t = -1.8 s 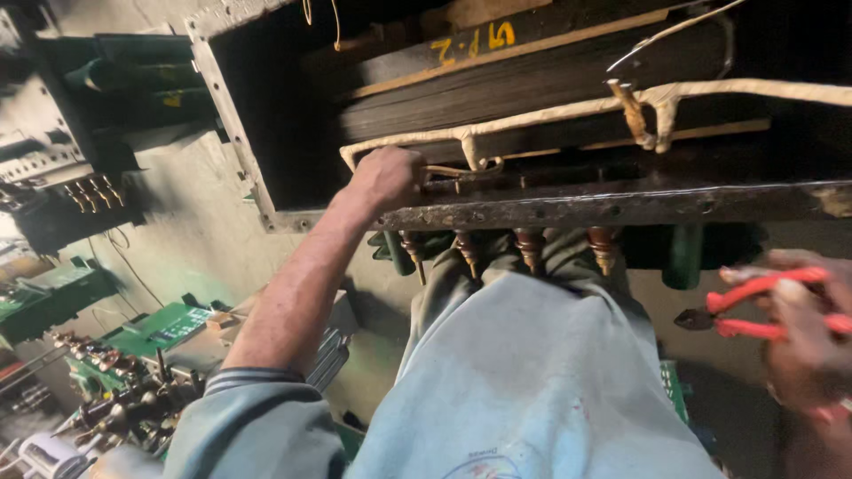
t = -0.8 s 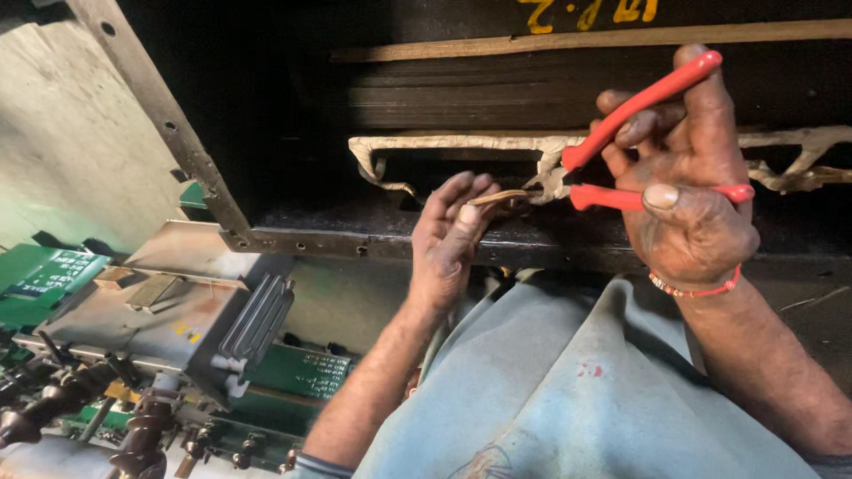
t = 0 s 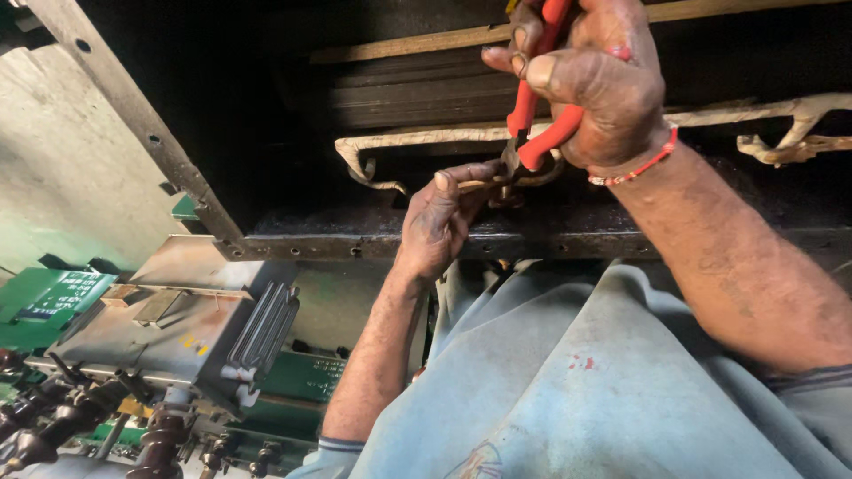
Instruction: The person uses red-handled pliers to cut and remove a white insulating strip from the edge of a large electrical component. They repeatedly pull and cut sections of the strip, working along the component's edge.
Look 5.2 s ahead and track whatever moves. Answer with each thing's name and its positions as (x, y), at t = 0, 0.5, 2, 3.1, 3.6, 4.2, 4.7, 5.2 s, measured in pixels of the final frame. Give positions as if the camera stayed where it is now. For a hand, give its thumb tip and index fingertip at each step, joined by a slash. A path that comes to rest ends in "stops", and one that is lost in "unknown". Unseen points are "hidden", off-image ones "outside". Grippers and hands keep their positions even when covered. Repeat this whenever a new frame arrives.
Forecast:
red-handled pliers: (539, 113) (516, 98) (587, 97) (649, 86) (642, 68) (643, 57) (620, 133) (570, 210)
paper-wrapped copper lead: (490, 184) (484, 172) (500, 176) (524, 130) (526, 124) (514, 124) (512, 121) (504, 132)
left hand: (441, 176)/(488, 170) (430, 135)/(477, 159) (489, 180)/(482, 175) (495, 152)/(492, 140) (506, 147)/(498, 124) (488, 125)/(467, 123) (497, 133)/(478, 127) (505, 135)/(500, 123)
right hand: (542, 73)/(524, 4) (507, 37)/(522, 30) (604, 83)/(598, 13) (675, 122)/outside (661, 80)/outside (662, 59)/outside (614, 139)/(646, 99) (581, 216)/(633, 210)

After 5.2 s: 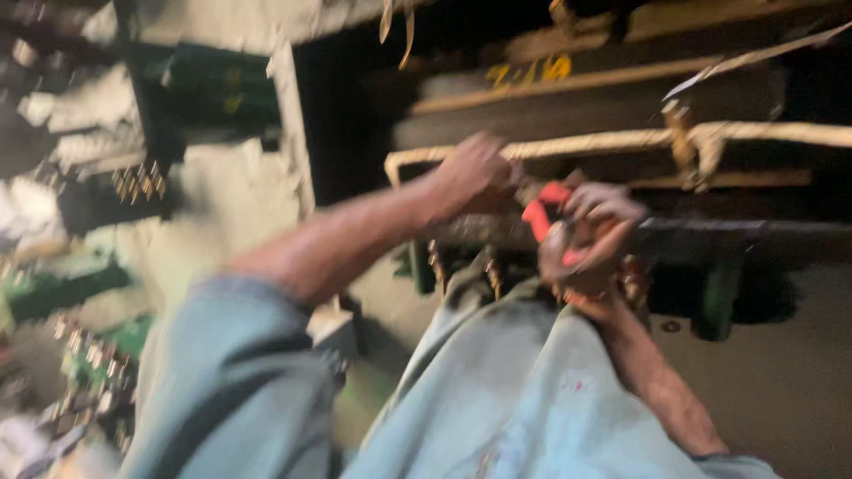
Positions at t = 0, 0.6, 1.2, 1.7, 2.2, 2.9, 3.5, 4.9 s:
red-handled pliers: (549, 216) (525, 212) (522, 220) (515, 224) (577, 205) (581, 192) (577, 185) (560, 269)
paper-wrapped copper lead: (520, 183) (513, 193) (511, 210) (529, 220) (525, 208) (536, 223) (529, 229) hidden
left hand: (517, 180)/(514, 171) (486, 213)/(486, 196) (479, 217)/(477, 212) (485, 241)/(483, 238) (499, 224)/(505, 214) (511, 246)/(502, 243) (506, 250)/(503, 232) (506, 229)/(507, 226)
right hand: (559, 226)/(592, 214) (517, 227)/(531, 211) (516, 236)/(524, 210) (500, 233)/(502, 212) (594, 218)/(599, 193) (603, 225)/(621, 126) (579, 204)/(584, 141) (556, 280)/(587, 261)

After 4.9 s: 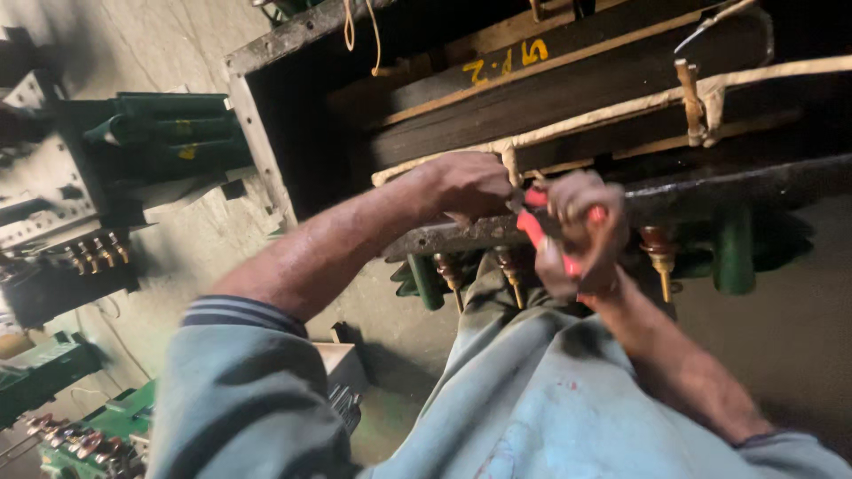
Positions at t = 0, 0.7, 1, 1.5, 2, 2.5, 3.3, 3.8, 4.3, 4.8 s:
red-handled pliers: (549, 224) (597, 134) (594, 114) (608, 98) (575, 79) (557, 127) (543, 146) (566, 123) (540, 163) (564, 158)
paper-wrapped copper lead: hidden (526, 156) (527, 144) (527, 149) (522, 151) (525, 138) (523, 178) (546, 174) (548, 194) (543, 188)
left hand: (490, 205)/(490, 201) (502, 171)/(500, 166) (502, 167)/(504, 154) (495, 171)/(496, 160) (494, 176)/(500, 156) (503, 169)/(508, 140) (495, 190)/(491, 185) (536, 201)/(528, 206) (502, 209)/(506, 206) (516, 200)/(515, 198)
right hand: (546, 236)/(573, 210) (632, 160)/(700, 70) (620, 140)/(697, 59) (618, 126)/(700, 43) (588, 97)/(583, 28) (554, 151)/(556, 114) (535, 167)/(533, 126) (583, 144)/(573, 99) (534, 170)/(534, 130) (564, 168)/(570, 126)

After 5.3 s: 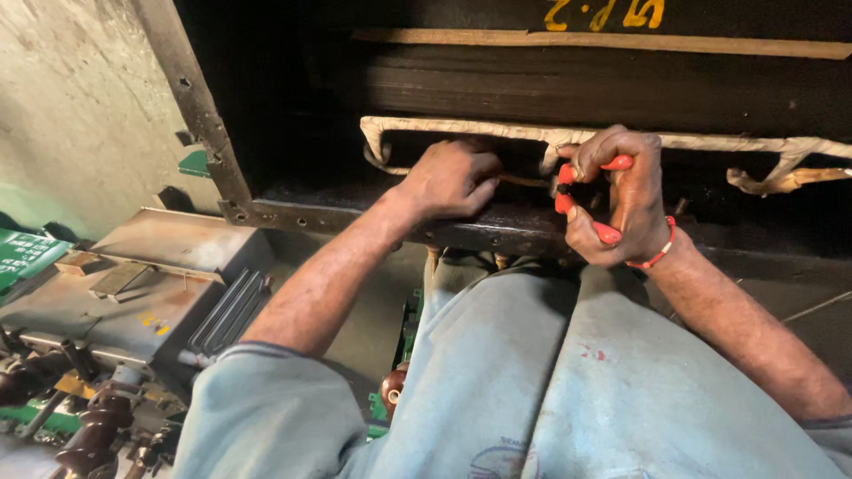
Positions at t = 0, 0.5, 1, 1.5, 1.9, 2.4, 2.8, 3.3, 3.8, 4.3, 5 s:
red-handled pliers: (582, 194) (592, 179) (599, 177) (687, 163) (763, 194) (705, 247) (684, 273) (671, 249) (665, 245) (665, 215) (649, 197)
paper-wrapped copper lead: (522, 181) (518, 175) (517, 176) (547, 165) (539, 154) (531, 170) (532, 178) (510, 179) (509, 180) (517, 180) (520, 167)
left hand: (495, 186)/(499, 172) (487, 175)/(492, 162) (499, 177)/(487, 172) (523, 174)/(512, 167) (515, 159)/(505, 152) (499, 155)/(487, 150) (519, 160)/(507, 154) (521, 177)/(505, 177) (533, 173)/(513, 170) (529, 170)/(523, 159) (533, 149)/(517, 143)
right hand: (576, 208)/(601, 154) (586, 201)/(637, 117) (591, 197)/(639, 120) (667, 199)/(799, 96) (742, 244)/outside (697, 279)/(828, 234) (685, 304)/(797, 241) (685, 288)/(786, 230) (662, 286)/(767, 209) (676, 237)/(788, 163) (683, 169)/(704, 153)

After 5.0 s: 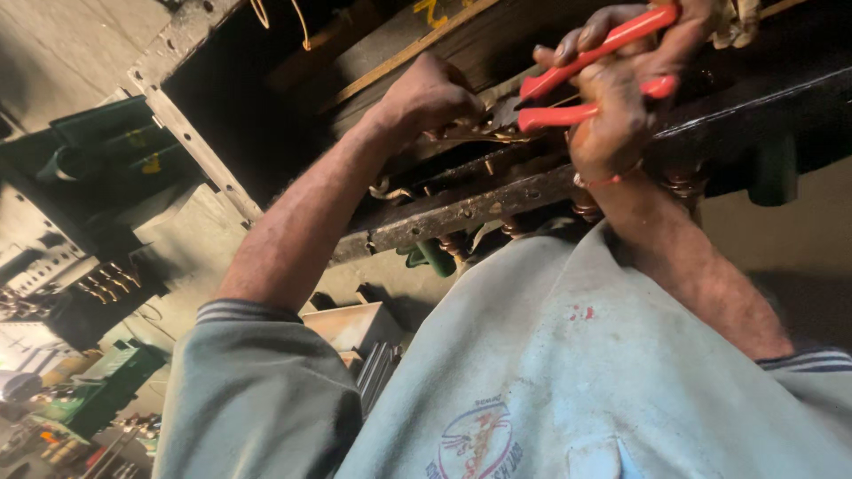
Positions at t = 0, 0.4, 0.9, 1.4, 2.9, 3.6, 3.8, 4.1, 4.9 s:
red-handled pliers: (575, 90) (583, 96) (557, 110) (550, 109) (575, 68) (546, 74) (539, 76) (536, 66) (564, 47)
paper-wrapped copper lead: (477, 134) (484, 143) (467, 151) (458, 155) (412, 168) stops
left hand: (474, 113)/(463, 116) (469, 133)/(470, 125) (464, 133)/(472, 123) (468, 135)/(477, 124) (571, 165)/(532, 28) (604, 73)/outside (589, 68)/outside (588, 53)/outside (637, 44)/outside
right hand: (584, 46)/(599, 20) (602, 73)/(607, 38) (573, 140)/(668, 20) (566, 140)/(655, 21) (567, 101)/outside (603, 134)/(551, 1) (581, 105)/outside (577, 85)/outside (626, 60)/outside

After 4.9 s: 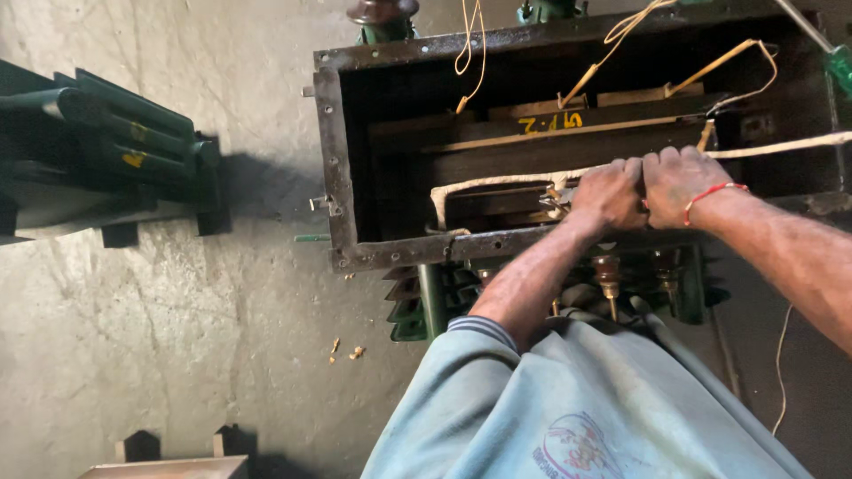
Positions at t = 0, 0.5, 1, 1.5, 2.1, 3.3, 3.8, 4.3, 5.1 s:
red-handled pliers: (606, 196) (606, 186) (741, 298) (789, 414) (714, 399) (639, 204) (623, 195) (612, 199) (615, 202)
paper-wrapped copper lead: (554, 204) (554, 204) (554, 204) (606, 224) (583, 216) (562, 205) stops
left hand: (647, 203)/(633, 170) (656, 203)/(656, 159) (723, 309)/(764, 286) (586, 227)/(588, 202) (578, 196)/(582, 192) (551, 188)/(548, 179) (556, 180)/(557, 188) (589, 222)/(586, 175) (634, 211)/(630, 163)
right hand: (647, 207)/(656, 172) (652, 200)/(666, 172) (733, 328)/(738, 303) (700, 407)/(694, 386) (696, 418)/(698, 388) (671, 250)/(651, 227) (661, 237)/(627, 211) (641, 220)/(639, 209) (650, 210)/(648, 145)

